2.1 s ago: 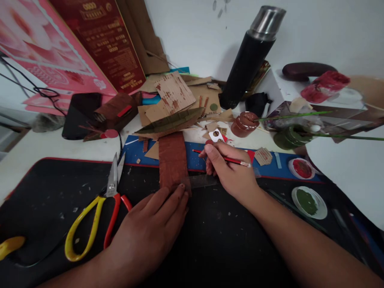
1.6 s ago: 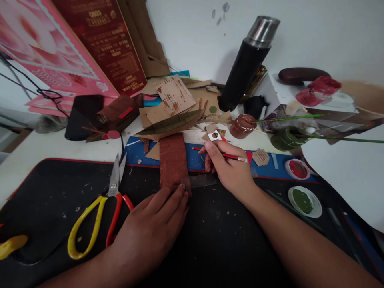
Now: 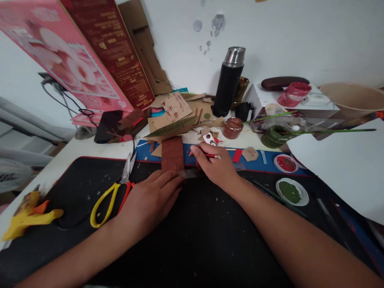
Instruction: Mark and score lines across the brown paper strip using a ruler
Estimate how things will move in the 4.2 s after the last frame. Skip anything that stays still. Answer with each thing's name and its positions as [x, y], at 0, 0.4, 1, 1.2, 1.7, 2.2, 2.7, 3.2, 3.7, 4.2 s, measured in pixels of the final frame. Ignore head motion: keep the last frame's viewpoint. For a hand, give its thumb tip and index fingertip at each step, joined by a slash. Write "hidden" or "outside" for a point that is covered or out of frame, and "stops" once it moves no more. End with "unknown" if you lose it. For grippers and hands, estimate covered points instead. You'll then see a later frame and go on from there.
red pencil: [205, 155] [205, 156] [203, 164] [203, 165] [200, 157] [195, 154] [194, 155] stops
clear plastic ruler: [195, 173] [196, 174] [194, 178] [190, 178] [185, 174] [181, 172] stops
left hand: [178, 186]/[184, 178] [177, 180]/[183, 172] [167, 189]/[176, 183] [157, 191]/[167, 181] [160, 196]/[168, 186] [158, 194]/[165, 185] stops
right hand: [192, 147]/[198, 162] [191, 147]/[193, 160] [188, 156]/[197, 171] [187, 156]/[190, 170] [187, 150]/[188, 164] [183, 146]/[182, 159] [181, 146]/[181, 159] stops

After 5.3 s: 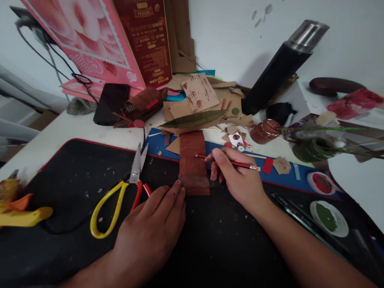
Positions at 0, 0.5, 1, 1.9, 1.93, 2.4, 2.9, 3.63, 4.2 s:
red pencil: [228, 162] [229, 163] [230, 165] [225, 175] stops
left hand: [177, 208]/[184, 194] [179, 208]/[184, 194] [181, 205]/[185, 192] [183, 202]/[187, 188] stops
right hand: [213, 149]/[209, 164] [214, 150]/[209, 165] [217, 152]/[209, 165] [208, 163]/[203, 180] stops

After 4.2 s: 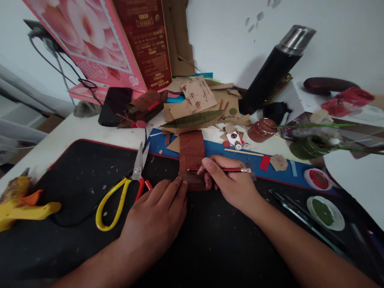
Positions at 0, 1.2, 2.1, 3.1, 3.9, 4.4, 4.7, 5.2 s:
red pencil: [220, 170] [237, 176] [249, 169] [255, 167] [240, 174] [232, 179] [230, 179] [229, 178]
clear plastic ruler: [205, 178] [211, 181] [210, 179] [207, 218] [187, 231] [186, 229] [187, 227] [187, 226]
left hand: [183, 196]/[187, 183] [184, 192]/[186, 175] [180, 194]/[187, 185] [156, 188]/[167, 181] [174, 182]/[184, 179] [173, 181]/[186, 175] stops
right hand: [203, 159]/[199, 175] [226, 160]/[213, 176] [238, 152]/[223, 167] [245, 149]/[230, 165] [225, 158]/[216, 175] [218, 166]/[208, 180] [215, 166]/[207, 182] [214, 166]/[207, 182]

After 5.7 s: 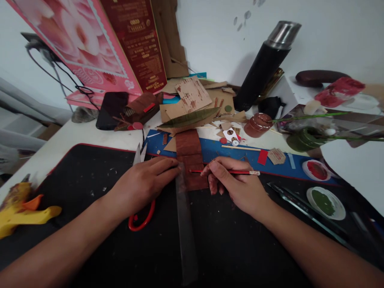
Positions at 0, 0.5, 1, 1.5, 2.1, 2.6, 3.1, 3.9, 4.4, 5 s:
red pencil: [226, 172] [225, 172] [222, 174] [218, 174] [218, 176] [220, 177] [220, 178] [238, 160] [236, 163] [235, 163]
clear plastic ruler: [185, 222] [185, 221] [186, 222] [186, 221] [185, 221] [185, 221] [186, 222] [164, 215] [183, 216] [202, 214]
left hand: [171, 177]/[182, 170] [171, 176]/[182, 170] [171, 177]/[183, 171] [171, 175]/[183, 171] [172, 177]/[183, 171] [172, 176]/[182, 171] [173, 176]/[182, 171] [139, 153]/[149, 151] [160, 164]/[172, 160] [178, 171]/[194, 163]
right hand: [208, 161]/[203, 177] [208, 162]/[203, 177] [206, 163]/[199, 179] [202, 165]/[196, 179] [203, 166]/[198, 182] [204, 167]/[199, 185] [205, 167]/[200, 187] [227, 144]/[215, 161] [223, 148]/[214, 164] [221, 148]/[212, 165]

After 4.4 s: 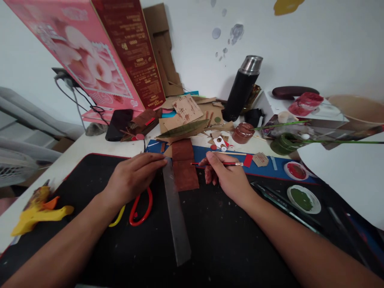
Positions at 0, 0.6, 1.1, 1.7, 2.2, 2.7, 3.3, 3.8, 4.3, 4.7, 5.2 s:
red pencil: [218, 164] [217, 164] [218, 163] [231, 150] [224, 157] [219, 158] [219, 156] [217, 155] [201, 162] stops
clear plastic ruler: [175, 210] [191, 209] [204, 194] [201, 170] [199, 166] [196, 166] [196, 165] [195, 166] [191, 170] stops
left hand: [157, 167]/[167, 163] [172, 173]/[186, 166] [172, 172]/[183, 164] [164, 182]/[174, 172] [168, 183]/[178, 175] [168, 181]/[179, 176] [170, 181]/[178, 176] [169, 181]/[178, 177] [169, 180]/[176, 182] stops
right hand: [206, 151]/[201, 166] [205, 152]/[200, 167] [206, 151]/[201, 166] [222, 137]/[213, 153] [212, 147]/[204, 160] [208, 149]/[204, 164] [208, 147]/[202, 159] [207, 146]/[201, 159] [186, 161]/[185, 164] [190, 157]/[188, 170] [188, 159]/[188, 172]

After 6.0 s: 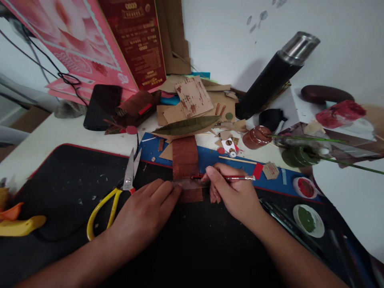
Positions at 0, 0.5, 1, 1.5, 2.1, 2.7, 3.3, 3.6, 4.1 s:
red pencil: [223, 178] [225, 176] [227, 176] [216, 181] [230, 177] [227, 178] [226, 178] [226, 178] [249, 182]
clear plastic ruler: [200, 184] [201, 184] [201, 189] [198, 191] [202, 190] [202, 190] [202, 190] [202, 191] [211, 201]
left hand: [171, 198]/[179, 189] [172, 197]/[180, 189] [176, 206]/[184, 201] [181, 209]/[183, 209] [180, 210]/[186, 204] [181, 208]/[185, 206] [181, 207]/[184, 208] [182, 206]/[184, 207] [178, 216]/[189, 208]
right hand: [206, 167]/[203, 183] [209, 166]/[206, 182] [209, 168]/[205, 181] [199, 173]/[195, 187] [214, 168]/[209, 182] [210, 168]/[206, 182] [210, 168]/[206, 182] [209, 169]/[206, 183] [234, 168]/[224, 179]

